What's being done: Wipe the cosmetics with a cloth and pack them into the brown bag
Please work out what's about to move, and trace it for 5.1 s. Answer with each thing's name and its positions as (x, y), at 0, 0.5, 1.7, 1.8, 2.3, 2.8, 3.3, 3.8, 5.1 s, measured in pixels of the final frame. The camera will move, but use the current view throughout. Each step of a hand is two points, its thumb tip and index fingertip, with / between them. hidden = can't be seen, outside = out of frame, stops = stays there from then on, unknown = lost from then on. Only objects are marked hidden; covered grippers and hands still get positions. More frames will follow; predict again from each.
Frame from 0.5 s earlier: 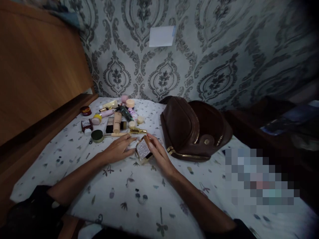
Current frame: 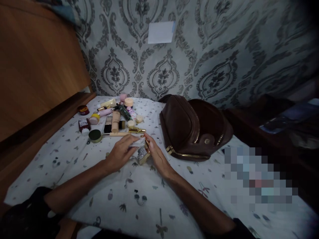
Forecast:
gold glittery square compact: (144, 151) (144, 149) (145, 149) (145, 149) (140, 153) (143, 153) (150, 149) (148, 144) (139, 154)
small white cloth: (137, 146) (136, 157) (129, 146) (129, 146) (129, 149) (131, 150) (134, 150) (134, 146) (125, 151)
left hand: (137, 147)/(141, 142) (130, 153)/(138, 159) (133, 143)/(134, 137) (132, 142)/(134, 137) (130, 141)/(138, 138) (131, 144)/(141, 144) (133, 143)/(140, 140) (141, 156)/(142, 134) (132, 137)/(133, 139)
right hand: (149, 142)/(142, 132) (150, 140)/(144, 132) (148, 145)/(147, 135) (148, 145)/(147, 134) (142, 151)/(138, 141) (143, 148)/(144, 138) (151, 140)/(152, 136) (155, 137)/(153, 132) (144, 148)/(142, 147)

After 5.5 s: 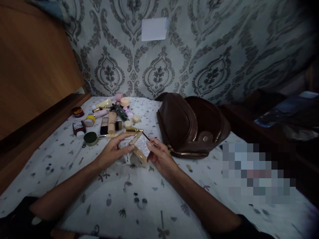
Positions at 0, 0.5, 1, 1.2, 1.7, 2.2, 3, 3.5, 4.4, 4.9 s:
gold glittery square compact: (141, 147) (140, 150) (144, 144) (141, 143) (140, 143) (147, 137) (145, 142) (142, 151) (143, 150) (141, 144)
small white cloth: (126, 151) (125, 150) (132, 151) (128, 151) (126, 146) (134, 149) (138, 153) (134, 152) (130, 152) (129, 146)
left hand: (134, 145)/(136, 135) (130, 141)/(133, 133) (136, 151)/(138, 135) (131, 143)/(134, 133) (129, 141)/(132, 129) (132, 149)/(142, 140) (134, 157)/(148, 151) (128, 151)/(142, 143) (131, 145)/(139, 135) (128, 142)/(135, 134)
right hand: (147, 143)/(145, 142) (142, 150)/(141, 139) (146, 143)/(147, 138) (149, 140)/(150, 143) (141, 148)/(140, 139) (146, 143)/(148, 136) (141, 158)/(142, 139) (137, 169)/(137, 141) (145, 161)/(136, 147) (149, 147)/(139, 144)

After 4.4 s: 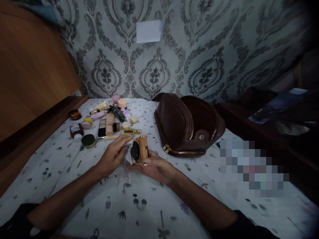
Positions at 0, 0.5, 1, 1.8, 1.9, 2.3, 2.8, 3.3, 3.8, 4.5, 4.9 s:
gold glittery square compact: (140, 150) (138, 144) (145, 137) (140, 139) (140, 139) (138, 150) (138, 148) (140, 147) (138, 156) (137, 155) (143, 148)
small white cloth: (128, 153) (127, 148) (133, 147) (139, 152) (138, 153) (132, 153) (128, 148) (130, 147) (128, 154) (128, 148) (134, 155)
left hand: (129, 146)/(137, 136) (126, 143)/(132, 135) (129, 149)/(138, 142) (132, 159)/(146, 151) (133, 160)/(146, 151) (128, 153)/(141, 144) (126, 146)/(135, 138) (128, 148)/(133, 141) (126, 147)/(135, 141) (118, 152)/(134, 143) (125, 157)/(141, 153)
right hand: (143, 161)/(134, 148) (147, 147)/(136, 145) (151, 137)/(144, 136) (147, 142)/(141, 140) (144, 144)/(140, 140) (139, 155)/(135, 142) (143, 154)/(137, 138) (137, 164)/(138, 137) (133, 169)/(134, 141) (132, 170)/(134, 140) (132, 161)/(141, 137)

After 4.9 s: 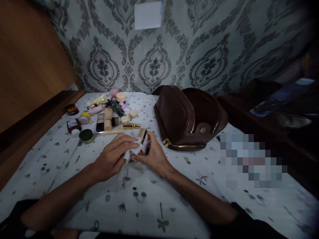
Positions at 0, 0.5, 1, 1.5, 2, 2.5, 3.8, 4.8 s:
gold glittery square compact: (142, 143) (138, 143) (150, 136) (145, 137) (137, 144) (147, 133) (144, 143) (138, 146)
small white cloth: (134, 149) (137, 142) (140, 143) (135, 138) (130, 133) (134, 135) (139, 148) (135, 142)
left hand: (123, 151)/(140, 147) (128, 150)/(142, 143) (133, 153)/(145, 147) (124, 147)/(141, 139) (121, 142)/(136, 133) (123, 145)/(139, 137) (131, 155)/(145, 146) (125, 151)/(141, 142)
right hand: (131, 155)/(141, 132) (145, 135)/(136, 136) (158, 125)/(143, 132) (150, 129)/(142, 135) (141, 137)/(143, 147) (151, 130)/(150, 138) (146, 140)/(140, 139) (141, 142)/(137, 135)

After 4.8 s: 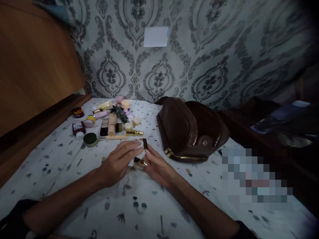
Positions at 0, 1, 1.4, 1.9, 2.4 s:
gold glittery square compact: (142, 153) (145, 150) (152, 143) (149, 142) (150, 146)
small white cloth: (140, 150) (131, 150) (147, 153) (146, 149) (145, 161)
left hand: (129, 158)/(145, 150) (126, 151)/(138, 139) (136, 164)/(152, 157) (138, 166)/(150, 157) (145, 176)/(155, 170)
right hand: (145, 150)/(141, 143) (152, 138)/(143, 139) (157, 136)/(150, 138) (153, 138)/(144, 137) (155, 140)/(143, 143)

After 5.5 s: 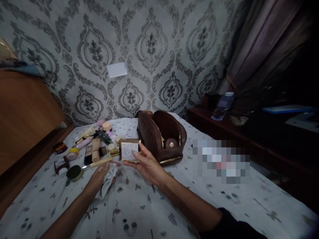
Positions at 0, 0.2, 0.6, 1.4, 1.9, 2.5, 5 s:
gold glittery square compact: (130, 150) (124, 158) (121, 165) (119, 163) (122, 157) (158, 116) hidden
small white cloth: (108, 179) (111, 176) (107, 174) (105, 175) (108, 174) (107, 177) (115, 176)
left hand: (112, 160)/(116, 165) (116, 168)/(116, 161) (118, 172)/(120, 165) (112, 170)/(112, 157) (114, 170)/(111, 158) (116, 173)/(115, 163) (120, 175)/(123, 170)
right hand: (133, 152)/(131, 144) (128, 161)/(126, 153) (123, 170)/(121, 157) (125, 164)/(124, 153) (126, 161)/(125, 152) (161, 119)/(159, 111) unknown

